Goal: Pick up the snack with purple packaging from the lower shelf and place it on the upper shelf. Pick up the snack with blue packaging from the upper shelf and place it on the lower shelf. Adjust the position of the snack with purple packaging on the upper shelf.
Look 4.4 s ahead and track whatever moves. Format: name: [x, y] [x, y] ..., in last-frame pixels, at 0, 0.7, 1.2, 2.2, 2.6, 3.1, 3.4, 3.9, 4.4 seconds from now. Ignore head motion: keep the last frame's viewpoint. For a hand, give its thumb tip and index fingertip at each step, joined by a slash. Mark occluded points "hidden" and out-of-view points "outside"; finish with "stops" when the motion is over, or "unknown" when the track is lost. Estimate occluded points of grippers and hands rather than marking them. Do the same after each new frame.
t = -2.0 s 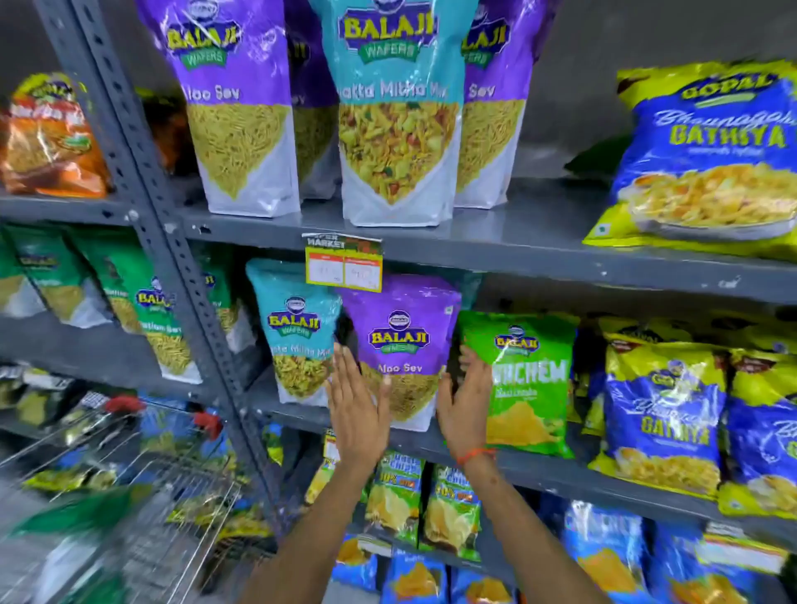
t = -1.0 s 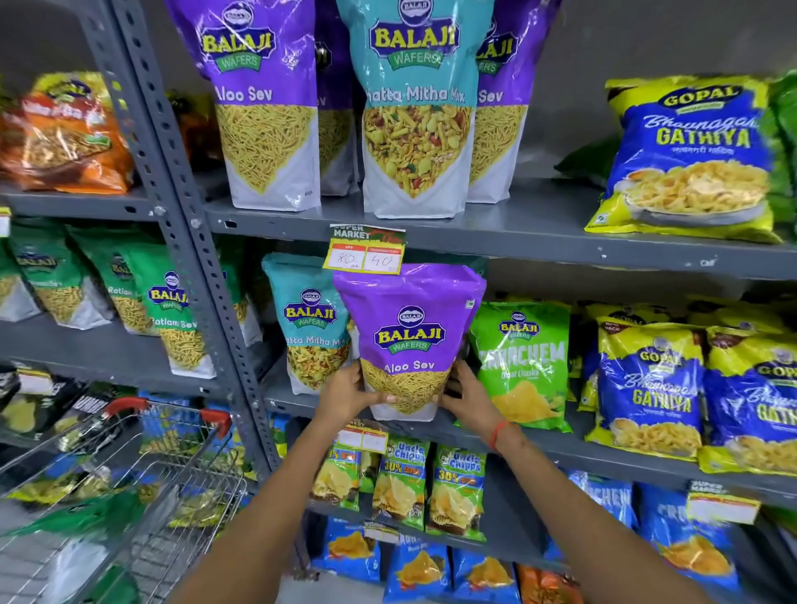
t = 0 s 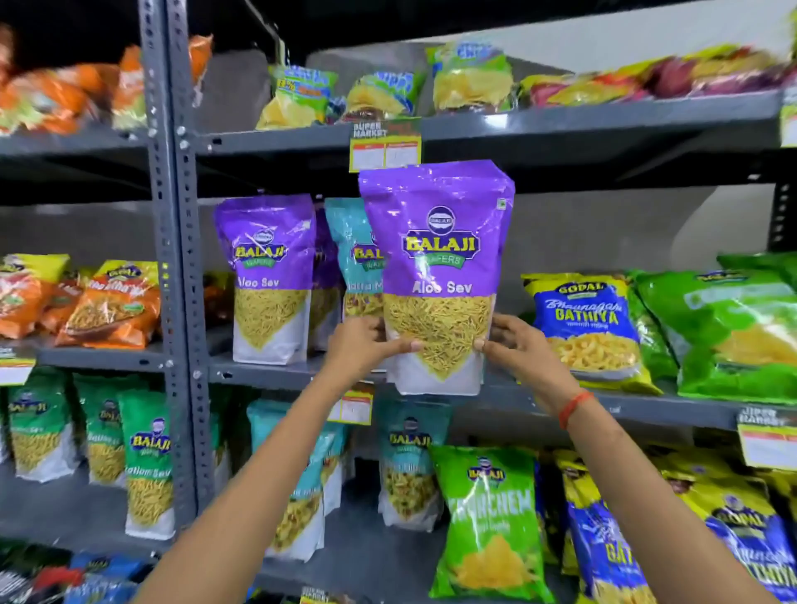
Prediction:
purple Balaji Aloo Sev pouch: [437, 276] [474, 282] [476, 288] stops
teal Balaji Khatta Mitha pouch: [357, 274] [357, 274] [373, 277] [317, 290] [333, 386] [369, 484] [388, 491] [388, 483] [394, 489]
left hand: [423, 340]/[394, 344] [453, 325]/[434, 340] [385, 326]/[367, 324] [325, 343]/[299, 353] [322, 466]/[309, 435] [364, 540]/[356, 516] [379, 546]/[370, 519] [389, 514]/[356, 486] [404, 334]/[388, 323]
right hand: [475, 346]/[474, 324] [498, 340]/[507, 306] [414, 344]/[420, 315] [358, 349]/[378, 316] [353, 460]/[362, 430] [381, 540]/[400, 503] [398, 542]/[416, 513] [410, 493]/[430, 475] [442, 341]/[446, 327]

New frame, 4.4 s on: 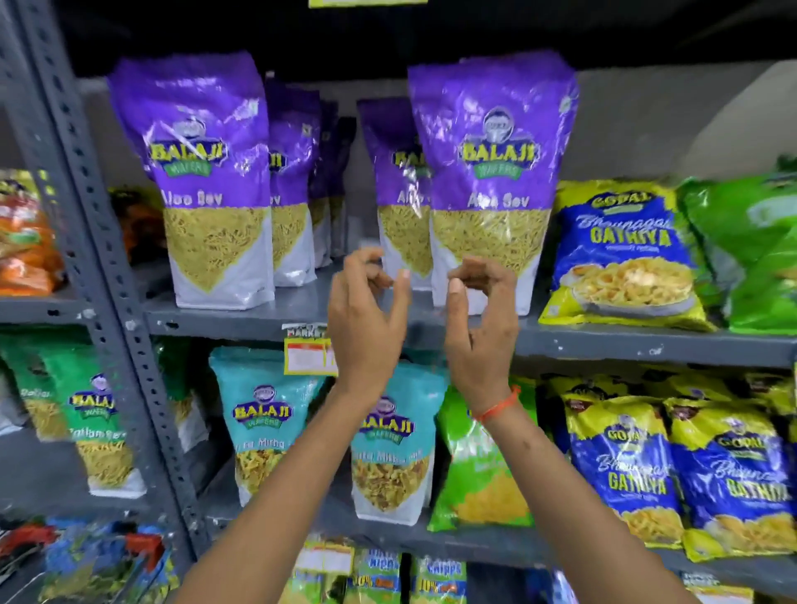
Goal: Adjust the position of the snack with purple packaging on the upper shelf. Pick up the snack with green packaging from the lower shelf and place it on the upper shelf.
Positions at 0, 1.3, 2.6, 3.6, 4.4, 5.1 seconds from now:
purple Balaji Aloo Sev pouch: [493, 187] [409, 193] [424, 197] stops
green Balaji Crunchem bag: [483, 467] [483, 467] [483, 467] [529, 483] [515, 303] [514, 220]
left hand: [405, 269]/[381, 255] [409, 275]/[374, 282] [493, 485]/[461, 447] [495, 522]/[491, 521] [451, 365]/[448, 359] [517, 264]/[500, 252]
right hand: [459, 279]/[464, 259] [425, 280]/[458, 233] [527, 475]/[542, 456] [565, 555]/[570, 524] [582, 393]/[588, 350] [568, 279]/[565, 257]

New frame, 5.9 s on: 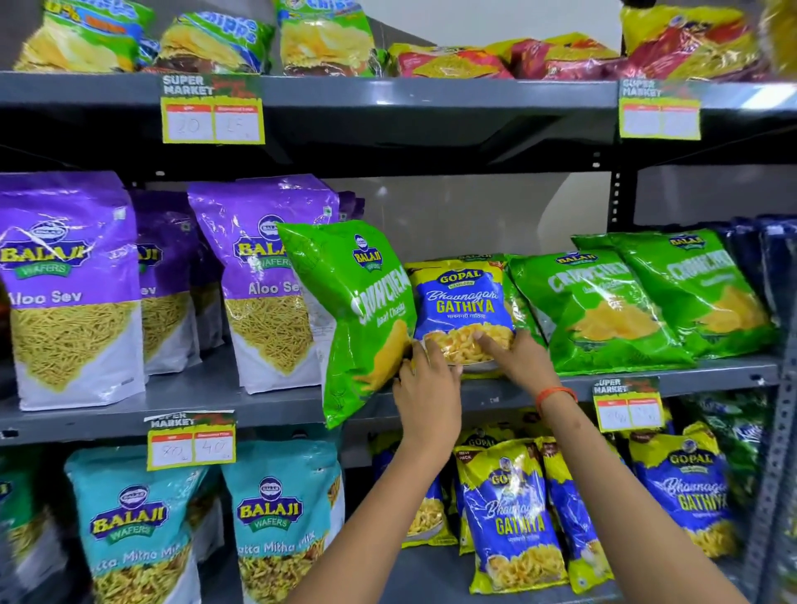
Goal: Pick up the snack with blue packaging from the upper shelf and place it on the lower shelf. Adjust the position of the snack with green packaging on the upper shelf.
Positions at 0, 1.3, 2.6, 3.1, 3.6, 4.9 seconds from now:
green Balaji Crunchem bag: [359, 316] [359, 316] [359, 316] [359, 316] [357, 296] [470, 306]
blue and yellow Gopal Gathiya bag: [461, 314] [426, 512] [409, 520] stops
left hand: [459, 376]/[429, 350] [404, 596]/[390, 554] [385, 514]/[371, 494] [370, 344]/[314, 322] [377, 345]/[332, 328] [460, 332]/[436, 320]
right hand: [476, 334]/[502, 348] [457, 585]/[465, 540] [428, 502]/[423, 496] [414, 309]/[422, 302] [419, 313]/[413, 316] [523, 342]/[536, 323]

